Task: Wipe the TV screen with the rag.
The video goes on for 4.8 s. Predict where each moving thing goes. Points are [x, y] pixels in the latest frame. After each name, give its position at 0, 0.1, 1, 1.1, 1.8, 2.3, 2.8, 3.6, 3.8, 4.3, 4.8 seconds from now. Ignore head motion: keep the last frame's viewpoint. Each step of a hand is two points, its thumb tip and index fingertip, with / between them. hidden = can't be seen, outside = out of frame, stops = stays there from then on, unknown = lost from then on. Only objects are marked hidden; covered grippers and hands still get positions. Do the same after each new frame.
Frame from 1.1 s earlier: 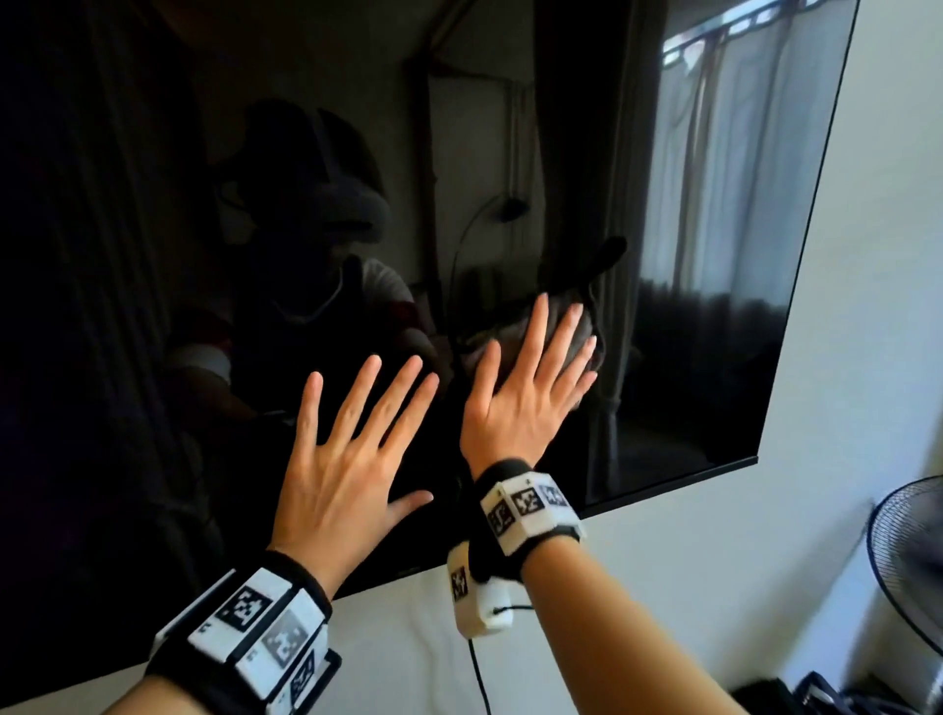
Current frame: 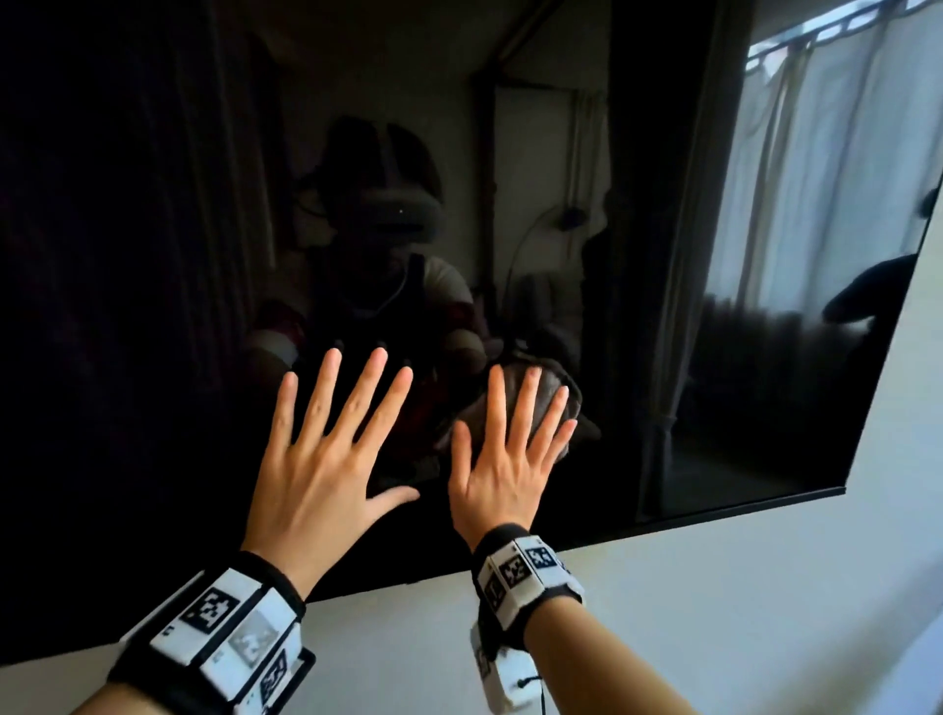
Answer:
gray rag with dark trim: [519, 404] [501, 394] [321, 283] [345, 280] [367, 417] [232, 442] [149, 366] [37, 347] [81, 422] [274, 455] [329, 446]
left hand: [414, 492]/[403, 373] [366, 516]/[363, 390] [304, 505]/[307, 408] [290, 510]/[294, 410] [148, 520]/[147, 409] [116, 522]/[103, 412] [82, 519]/[52, 418] [35, 532]/[19, 453] outside/[10, 510] [122, 616]/[103, 518] [256, 563]/[223, 462]
right hand: [469, 412]/[512, 360] [433, 410]/[475, 355] [270, 288]/[318, 222] [275, 300]/[321, 237] [310, 405]/[373, 372] [169, 450]/[218, 393] [76, 384]/[116, 319] outside [8, 454]/[15, 388] [224, 490]/[252, 437] [269, 470]/[295, 417]

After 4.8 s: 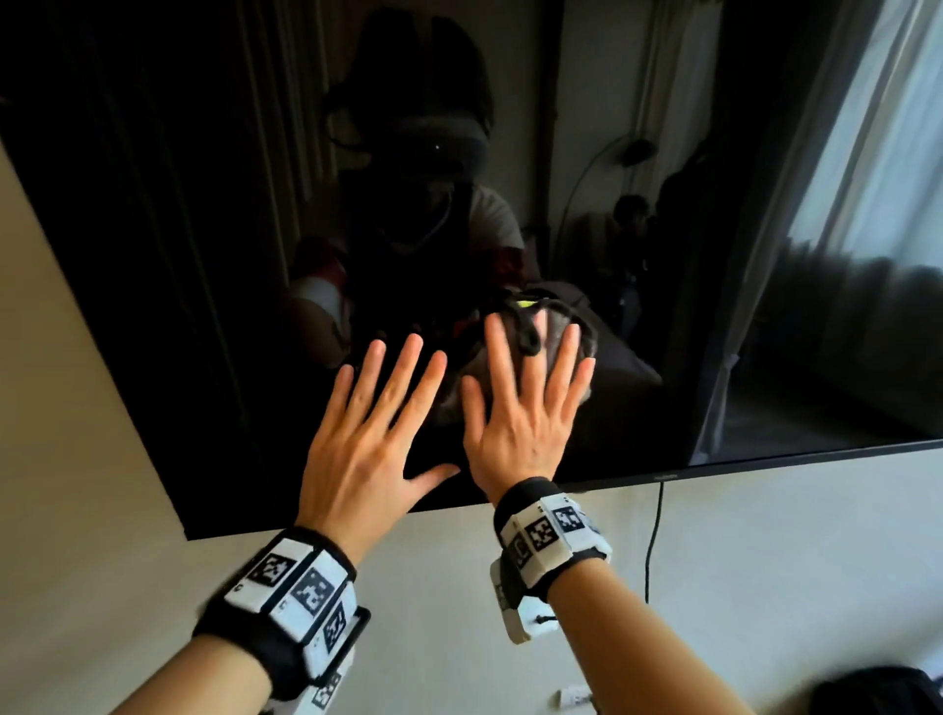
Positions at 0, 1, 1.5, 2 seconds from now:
gray rag with dark trim: [529, 351] [716, 345] [801, 352] [812, 355]
left hand: [448, 463]/[428, 362] [569, 458]/[558, 344] [598, 444]/[591, 331] [600, 443]/[597, 329]
right hand: [467, 373]/[494, 320] [650, 366]/[683, 316] [738, 361]/[792, 316] [761, 364]/[796, 323]

